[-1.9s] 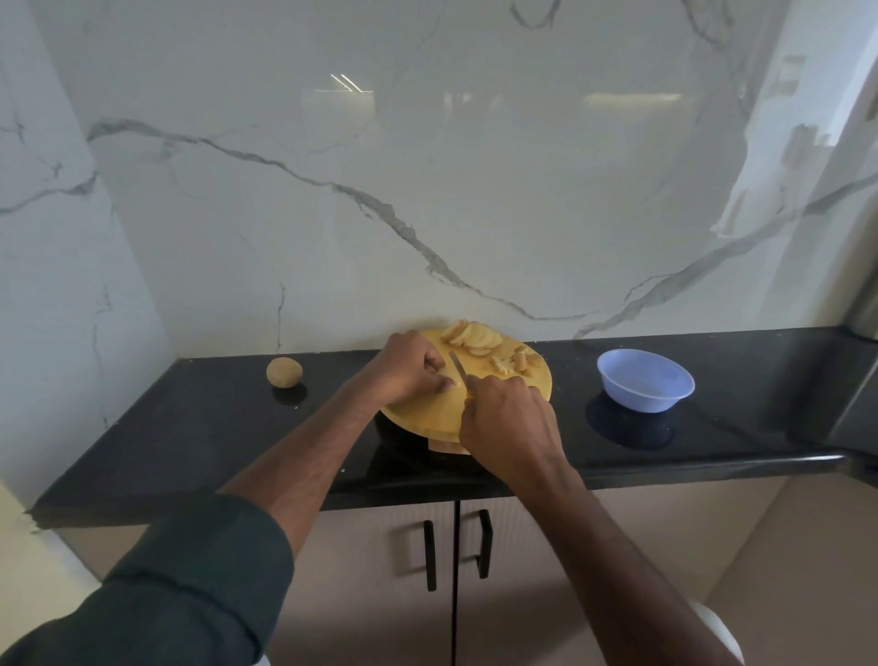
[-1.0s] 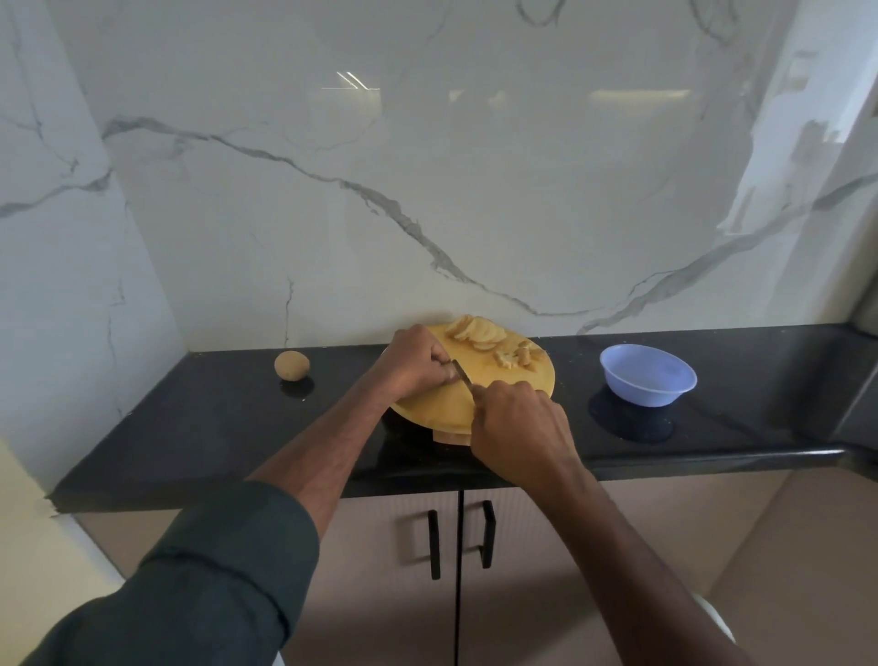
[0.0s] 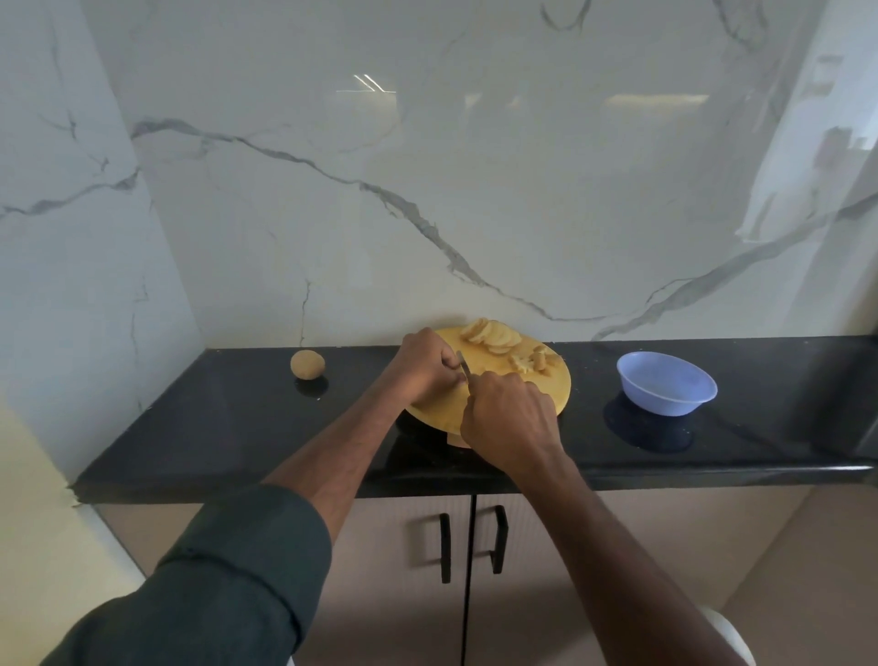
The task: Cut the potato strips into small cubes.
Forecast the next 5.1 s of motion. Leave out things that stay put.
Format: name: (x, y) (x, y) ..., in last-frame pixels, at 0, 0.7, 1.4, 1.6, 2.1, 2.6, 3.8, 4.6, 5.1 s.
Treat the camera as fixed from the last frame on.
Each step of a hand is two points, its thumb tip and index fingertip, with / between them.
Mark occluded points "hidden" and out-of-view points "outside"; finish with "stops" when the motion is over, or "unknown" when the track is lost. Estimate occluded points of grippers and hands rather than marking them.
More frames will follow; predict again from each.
small knife with yellow handle: (469, 376) (494, 398) (468, 378) (468, 381) (480, 399) (456, 390) (522, 358) (531, 346) (531, 345)
bunch of potato strips: (461, 372) (467, 374) (457, 370) (459, 369) (463, 370) (463, 372) (514, 367) hidden hidden
left hand: (456, 380)/(442, 386) (464, 378)/(459, 374) (454, 378)/(453, 374) (456, 375)/(451, 377) (460, 374)/(457, 373) (431, 358)/(442, 361) (464, 353)/(463, 365) (482, 324)/(464, 338) (486, 328)/(480, 336)
right hand: (478, 396)/(472, 389) (510, 409)/(500, 404) (471, 400)/(467, 392) (470, 401)/(468, 400) (492, 413)/(483, 412) (466, 407)/(461, 405) (532, 377)/(524, 353) (542, 372)/(536, 343) (542, 370)/(535, 343)

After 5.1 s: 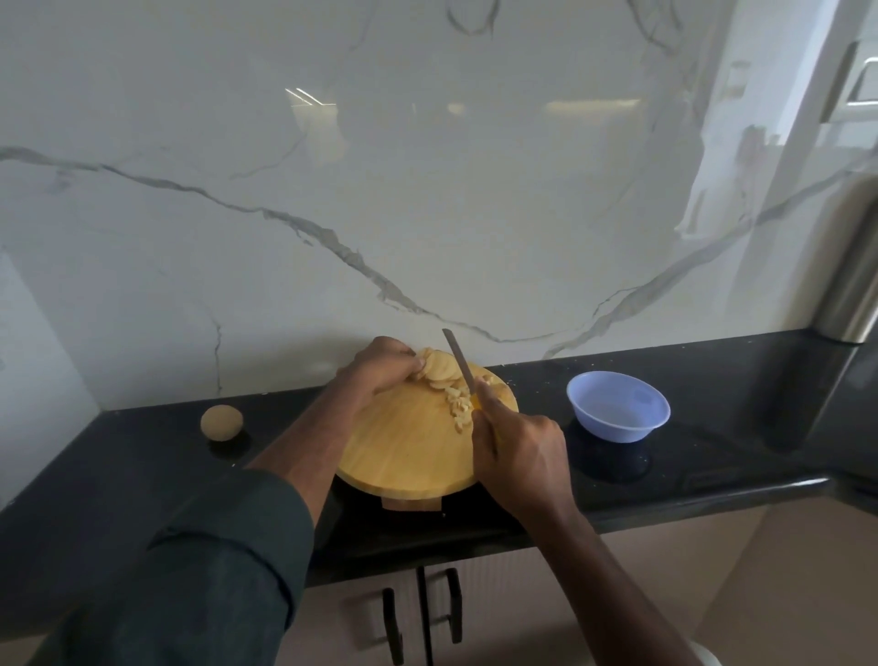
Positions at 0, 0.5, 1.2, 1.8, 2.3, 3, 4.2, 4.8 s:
small knife with yellow handle: (469, 383) (470, 380) (472, 383) (433, 416) (418, 432) (426, 449) (412, 435) (440, 443)
potato slice: (424, 360) (417, 356) (405, 345) (402, 426) (401, 421) (403, 417) (398, 420) (403, 426)
left hand: (425, 361)/(421, 369) (424, 371)/(410, 350) (413, 359)/(405, 339) (411, 426)/(401, 397) (416, 429)/(420, 397) (410, 422)/(423, 413) (410, 419)/(418, 414) (410, 433)/(408, 385)
right hand: (482, 413)/(475, 379) (482, 413)/(476, 379) (480, 416)/(474, 380) (438, 435)/(431, 404) (426, 443)/(415, 423) (436, 467)/(430, 461) (421, 448)/(410, 436) (446, 457)/(437, 435)

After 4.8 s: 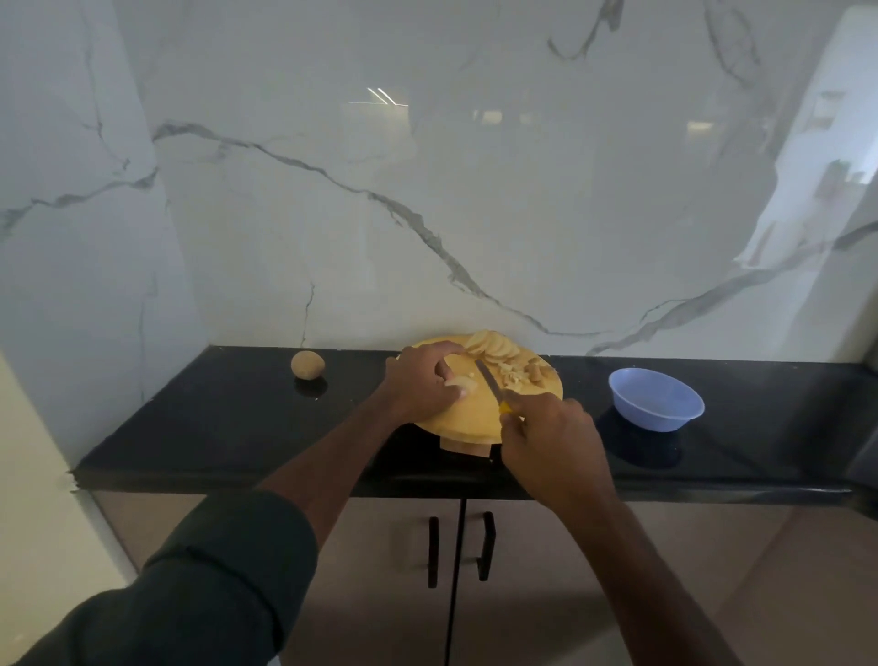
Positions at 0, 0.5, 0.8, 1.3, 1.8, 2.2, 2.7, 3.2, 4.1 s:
small knife with yellow handle: (499, 395) (470, 390) (468, 389) (483, 414) (481, 390) (471, 393) (469, 395) (463, 389) (484, 408)
potato slice: (464, 384) (454, 383) (455, 383) (457, 383) (458, 384) (453, 385) (454, 386) (453, 379) (440, 377)
left hand: (471, 389)/(470, 353) (463, 388)/(461, 355) (463, 389)/(469, 366) (466, 386)/(475, 381) (462, 389)/(461, 354) (455, 388)/(454, 354) (454, 389)/(458, 363) (453, 388)/(463, 371) (422, 371)/(454, 359)
right hand: (504, 406)/(497, 390) (473, 399)/(466, 382) (469, 402)/(467, 393) (488, 425)/(478, 404) (486, 396)/(481, 370) (476, 399)/(470, 378) (472, 400)/(465, 377) (470, 396)/(467, 396) (493, 414)/(481, 388)

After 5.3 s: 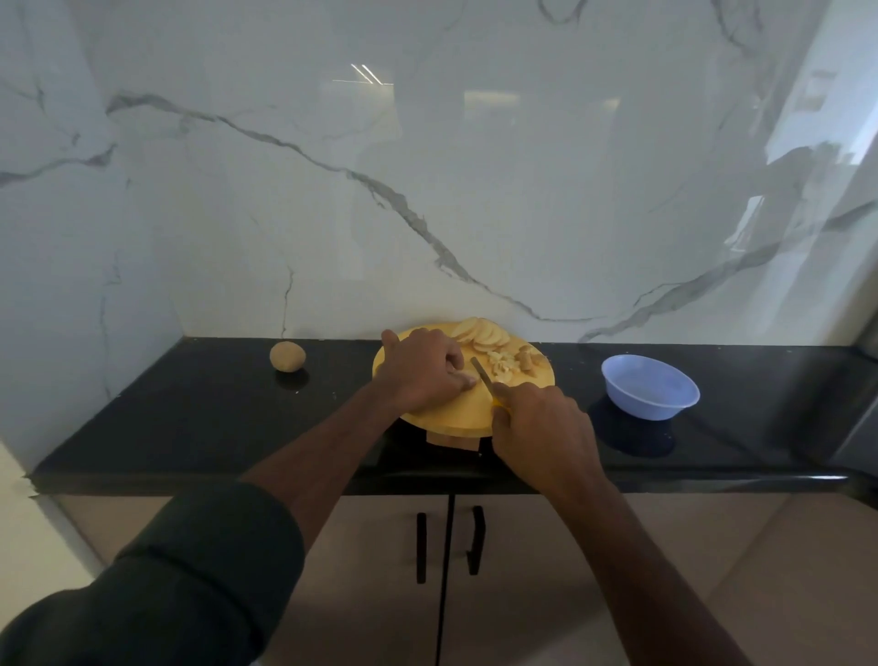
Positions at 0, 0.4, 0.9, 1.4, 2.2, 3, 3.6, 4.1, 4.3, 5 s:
small knife with yellow handle: (491, 390) (483, 385) (473, 384) (473, 387) (472, 387) (476, 393) (466, 383) (463, 386) (458, 382) (490, 388)
potato slice: (466, 375) (462, 375) (459, 373) (460, 372) (454, 377) (454, 372) stops
left hand: (476, 368)/(462, 366) (469, 368)/(458, 369) (459, 368)/(452, 369) (466, 370)/(459, 372) (456, 378)/(451, 384) (454, 373)/(456, 378) (441, 373)/(450, 379) (441, 370)/(441, 382) (445, 371)/(443, 381) (451, 363)/(453, 369)
right hand: (496, 397)/(489, 375) (491, 394)/(481, 374) (477, 393)/(471, 374) (482, 401)/(474, 386) (473, 394)/(469, 377) (483, 405)/(475, 388) (469, 390)/(464, 376) (465, 393)/(458, 385) (458, 395)/(463, 399) (493, 398)/(487, 379)

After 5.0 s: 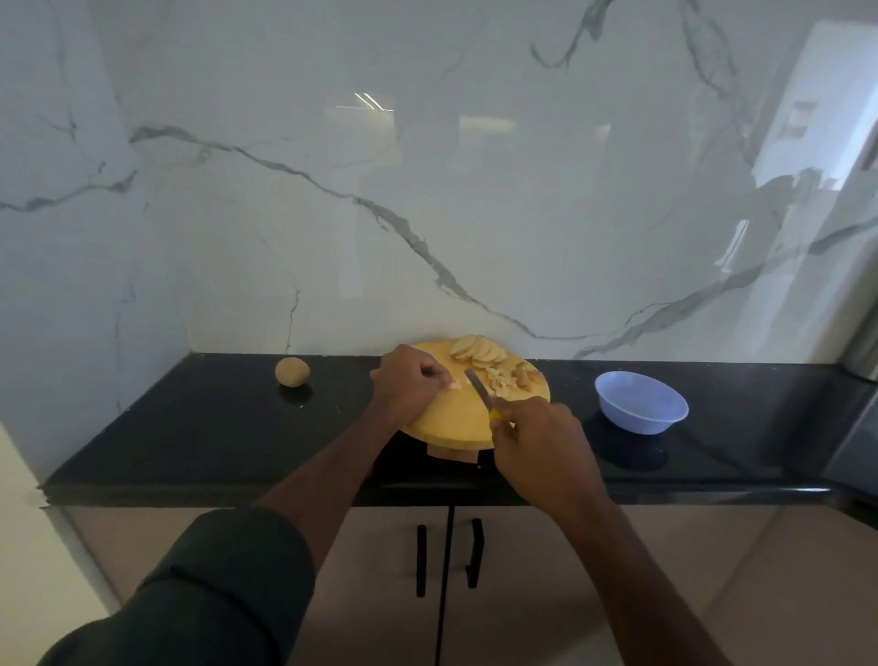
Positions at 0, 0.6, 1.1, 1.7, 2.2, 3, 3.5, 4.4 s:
small knife with yellow handle: (488, 402) (471, 406) (492, 402) (491, 398) (456, 395) (451, 392) (457, 413) (447, 396)
potato slice: (453, 384) (441, 382) (429, 381) (437, 387) stops
left hand: (450, 379)/(453, 385) (435, 383)/(434, 359) (441, 379)/(430, 372) (445, 388)/(438, 380) (442, 384)/(438, 377) (440, 384)/(441, 383) (447, 382)/(439, 382) (436, 384)/(434, 388)
right hand: (492, 411)/(485, 394) (474, 416)/(470, 396) (491, 412)/(491, 400) (491, 409)/(491, 399) (458, 407)/(455, 393) (448, 406)/(453, 401) (459, 434)/(456, 419) (450, 409)/(449, 402)

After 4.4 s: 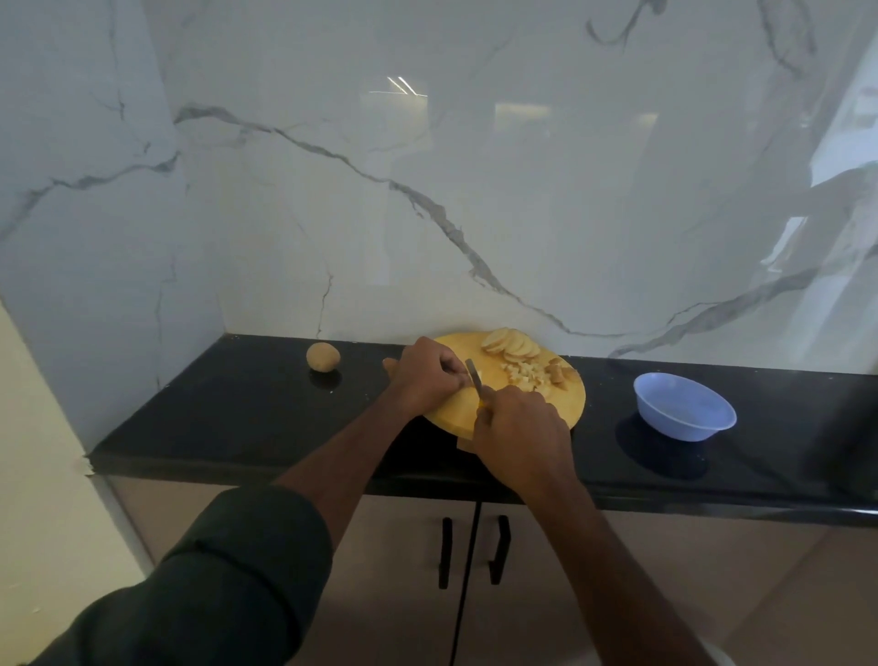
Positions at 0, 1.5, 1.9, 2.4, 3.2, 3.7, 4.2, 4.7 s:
small knife with yellow handle: (480, 390) (504, 399) (491, 385) (488, 390) (482, 385) (498, 404) (480, 381) (476, 387)
right hand: (483, 403)/(482, 396) (509, 406)/(506, 395) (493, 394)/(490, 376) (488, 410)/(492, 405) (481, 402)/(484, 394) (511, 411)/(500, 399) (483, 392)/(478, 378) (481, 404)/(482, 404)

